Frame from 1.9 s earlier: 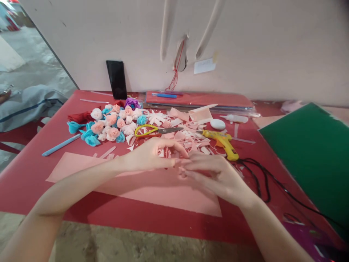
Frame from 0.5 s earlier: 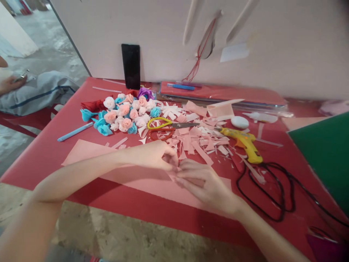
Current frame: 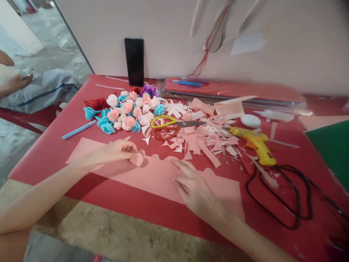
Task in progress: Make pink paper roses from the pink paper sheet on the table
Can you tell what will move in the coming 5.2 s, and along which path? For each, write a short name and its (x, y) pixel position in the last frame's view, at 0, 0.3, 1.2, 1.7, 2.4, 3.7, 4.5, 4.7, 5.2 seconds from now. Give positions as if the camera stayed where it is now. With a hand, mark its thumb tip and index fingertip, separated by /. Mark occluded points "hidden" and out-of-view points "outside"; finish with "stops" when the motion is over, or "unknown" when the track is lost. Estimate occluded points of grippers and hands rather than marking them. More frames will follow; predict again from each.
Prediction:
long pink paper sheet: (150, 175) (150, 175) (152, 177) (151, 178) (151, 184) (152, 184) (156, 179) (153, 181) (153, 181)
small pink paper petal: (137, 159) (136, 157) (136, 147) (136, 147) (139, 156) (139, 158) hidden hidden hidden
left hand: (139, 155)/(136, 156) (135, 152)/(134, 154) (137, 143)/(134, 145) (138, 143)/(133, 145) (139, 150)/(137, 152) (142, 156)/(140, 159) (144, 148)/(146, 152) (155, 154)/(157, 158) unknown
right hand: (177, 178)/(173, 187) (178, 180)/(171, 185) (177, 180)/(170, 184) (176, 177)/(168, 178) (176, 183)/(167, 187) (178, 179)/(169, 180) (181, 173)/(174, 173) (178, 180)/(169, 181) (173, 189)/(166, 189)

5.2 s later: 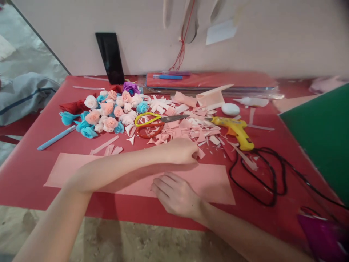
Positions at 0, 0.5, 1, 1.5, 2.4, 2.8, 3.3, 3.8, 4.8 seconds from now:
long pink paper sheet: (139, 180) (139, 180) (139, 180) (141, 184) (144, 186) (144, 186) (143, 186) (144, 182) (141, 179)
rounded pink paper petal: hidden hidden hidden hidden (187, 160) (185, 162) (184, 166) (183, 159) (177, 138)

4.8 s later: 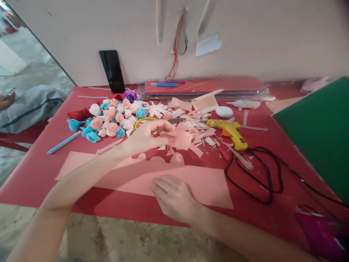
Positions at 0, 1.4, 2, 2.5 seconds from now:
scissors with yellow and red handles: (146, 120) (146, 120) (156, 123) (158, 123)
rounded pink paper petal: (170, 138) (165, 157) (190, 135) (197, 132)
squarish pink paper piece: (182, 140) (174, 144) (194, 134) (200, 129)
left hand: (171, 140)/(171, 136) (170, 141)/(169, 147) (146, 127)/(150, 127) (156, 130)/(155, 124)
right hand: (159, 188)/(151, 190) (174, 158)/(167, 168) (197, 139)/(187, 144) (206, 136)/(200, 137)

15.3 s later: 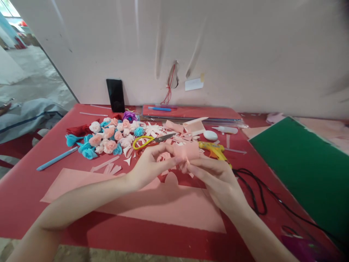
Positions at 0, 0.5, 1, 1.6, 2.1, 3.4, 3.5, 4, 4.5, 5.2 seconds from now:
long pink paper sheet: (134, 202) (134, 202) (134, 202) (134, 202) (134, 202) (134, 202) (134, 202) (134, 202) (131, 195) (141, 195)
rounded pink paper petal: (182, 156) (213, 166) (208, 176) (183, 157) (178, 159) (175, 166) (175, 166) hidden hidden hidden
squarish pink paper piece: (187, 154) (185, 181) (190, 190) (172, 182) stops
small pink paper scrap: hidden hidden hidden (143, 164) (143, 161) (171, 163) (171, 163) (169, 164) (169, 166) (174, 180)
left hand: (182, 157)/(176, 162) (171, 173)/(164, 174) (170, 185)/(165, 180) (147, 148)/(150, 151) (144, 158)/(146, 161) (179, 172)/(179, 164) (179, 171)/(179, 164) (169, 165)/(167, 159) (168, 168)/(166, 164) (172, 178)/(171, 177)
right hand: (187, 166)/(183, 173) (209, 169)/(207, 185) (208, 179)/(208, 193) (190, 158)/(189, 168) (183, 162)/(183, 171) (186, 170)/(181, 178) (186, 170)/(180, 176) (188, 185)/(182, 189) (190, 197)/(182, 197) (194, 211)/(184, 209)

